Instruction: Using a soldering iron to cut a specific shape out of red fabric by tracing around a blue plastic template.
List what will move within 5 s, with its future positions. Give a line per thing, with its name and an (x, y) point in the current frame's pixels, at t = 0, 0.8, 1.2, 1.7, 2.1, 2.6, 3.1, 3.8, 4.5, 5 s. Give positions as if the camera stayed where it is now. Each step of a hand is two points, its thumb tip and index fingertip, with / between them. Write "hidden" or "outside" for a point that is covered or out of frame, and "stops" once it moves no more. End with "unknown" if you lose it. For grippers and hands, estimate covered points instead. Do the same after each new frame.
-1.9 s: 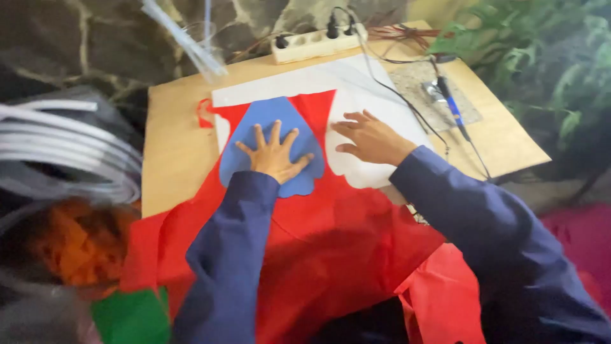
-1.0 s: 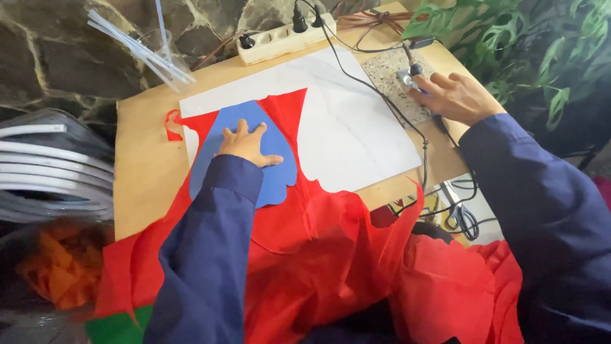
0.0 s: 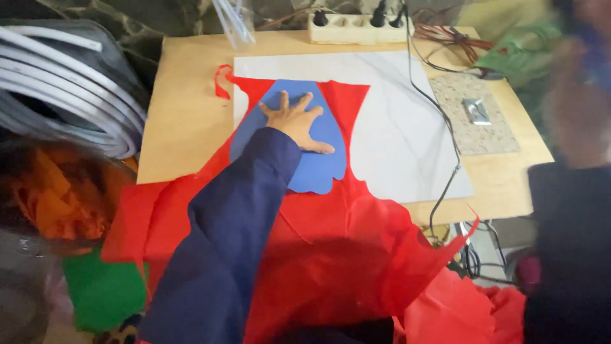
blue and black soldering iron: (592, 48) (360, 86) (359, 87) (356, 89) (354, 93) (358, 101) (360, 112) (363, 124) (372, 137) (374, 145)
right hand: (539, 47)/(540, 25) (345, 85)/(347, 80) (344, 86)/(345, 81) (343, 89)/(342, 84) (340, 91)/(339, 86) (345, 100)/(343, 94) (344, 109)/(343, 103) (348, 121)/(347, 117) (357, 132)/(355, 127) (359, 141)/(358, 137)

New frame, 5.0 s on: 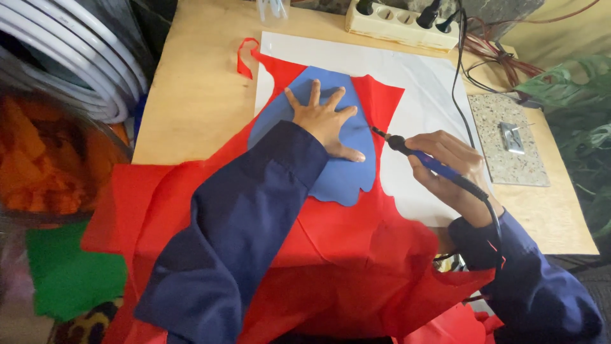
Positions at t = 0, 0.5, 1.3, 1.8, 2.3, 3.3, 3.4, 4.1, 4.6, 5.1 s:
blue and black soldering iron: (428, 161) (433, 175) (401, 103) (398, 99) (405, 110) (427, 159) (426, 164) (430, 186) (430, 200) (430, 216)
right hand: (408, 153)/(407, 148) (412, 168)/(411, 163) (383, 97)/(383, 89) (381, 95)/(380, 86) (387, 105)/(387, 98) (406, 152)/(404, 144) (407, 157)/(405, 150) (412, 179)/(410, 171) (411, 193)/(410, 183) (406, 209)/(407, 197)

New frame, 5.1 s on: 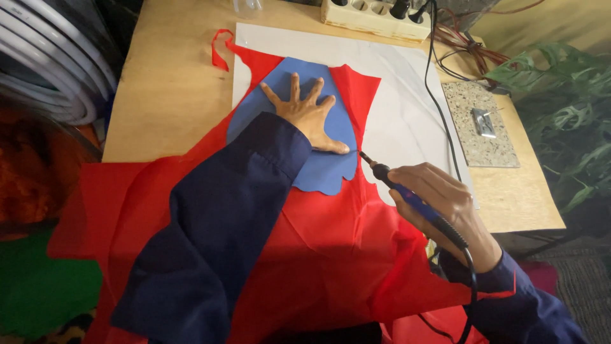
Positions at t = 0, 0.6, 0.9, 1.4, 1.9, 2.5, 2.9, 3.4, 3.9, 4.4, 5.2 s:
blue and black soldering iron: (411, 198) (410, 213) (411, 221) (419, 182) (415, 175) (414, 185) (411, 179) (410, 178) (406, 204) (405, 225) (420, 236)
left hand: (345, 149)/(332, 102) (345, 152)/(332, 100) (350, 157)/(330, 98) (348, 155)/(331, 97) (347, 154)/(335, 107) (347, 162)/(336, 106) stops
right hand: (387, 193)/(387, 180) (388, 208)/(387, 196) (392, 212)/(388, 200) (403, 169)/(401, 162) (400, 164)/(396, 155) (396, 174)/(395, 168) (396, 169)/(394, 160) (394, 167)/(393, 161) (389, 194)/(388, 186) (382, 211)/(384, 202) (398, 219)/(396, 211)

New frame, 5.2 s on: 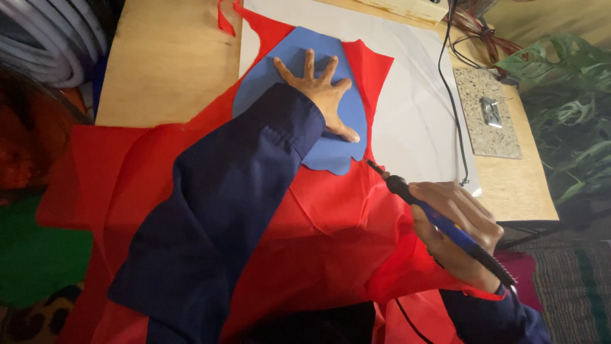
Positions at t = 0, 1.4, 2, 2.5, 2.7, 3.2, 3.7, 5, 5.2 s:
blue and black soldering iron: (437, 221) (443, 212) (451, 205) (440, 200) (439, 207) (434, 215) (433, 218) (425, 221) (424, 222)
right hand: (415, 202)/(412, 194) (427, 198)/(421, 191) (432, 191)/(430, 182) (420, 185)/(418, 176) (418, 192)/(416, 184) (416, 200)/(413, 192) (415, 200)/(410, 195) (406, 203)/(402, 196) (404, 206)/(402, 196)

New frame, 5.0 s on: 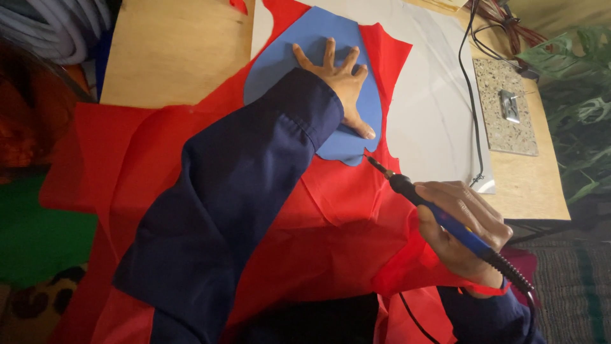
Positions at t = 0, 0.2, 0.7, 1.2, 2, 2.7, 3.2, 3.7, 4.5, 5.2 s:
blue and black soldering iron: (443, 218) (442, 218) (442, 219) (439, 214) (438, 232) (436, 237) (434, 226) (429, 223) (446, 207) (458, 203)
left hand: (371, 140)/(364, 68) (370, 140)/(370, 72) (356, 155)/(366, 80) stops
right hand: (423, 198)/(420, 191) (421, 201)/(420, 191) (421, 202)/(420, 193) (417, 194)/(415, 184) (415, 214)/(415, 202) (410, 222)/(410, 209) (414, 215)/(409, 198) (405, 211)/(404, 194) (425, 198)/(420, 186) (439, 197)/(433, 181)

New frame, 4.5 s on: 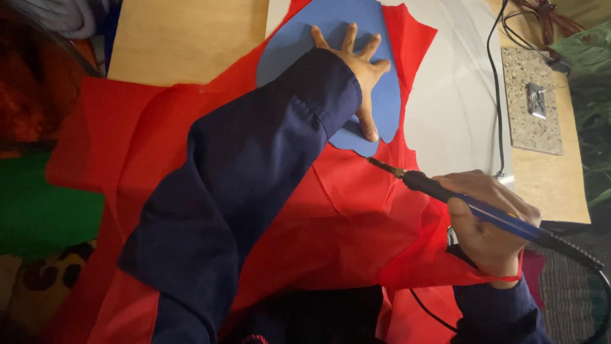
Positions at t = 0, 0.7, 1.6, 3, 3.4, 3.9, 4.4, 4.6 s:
blue and black soldering iron: (472, 205) (484, 201) (489, 199) (542, 260) (474, 222) (436, 203) stops
left hand: (372, 146)/(386, 67) (372, 148)/(385, 68) (372, 147)/(386, 67) (362, 138)/(381, 86) (362, 137)/(373, 80) stops
right hand: (450, 194)/(443, 181) (464, 194)/(457, 177) (473, 188)/(462, 176) (528, 269)/(529, 230) (456, 214)/(448, 193) (418, 194)/(416, 175) stops

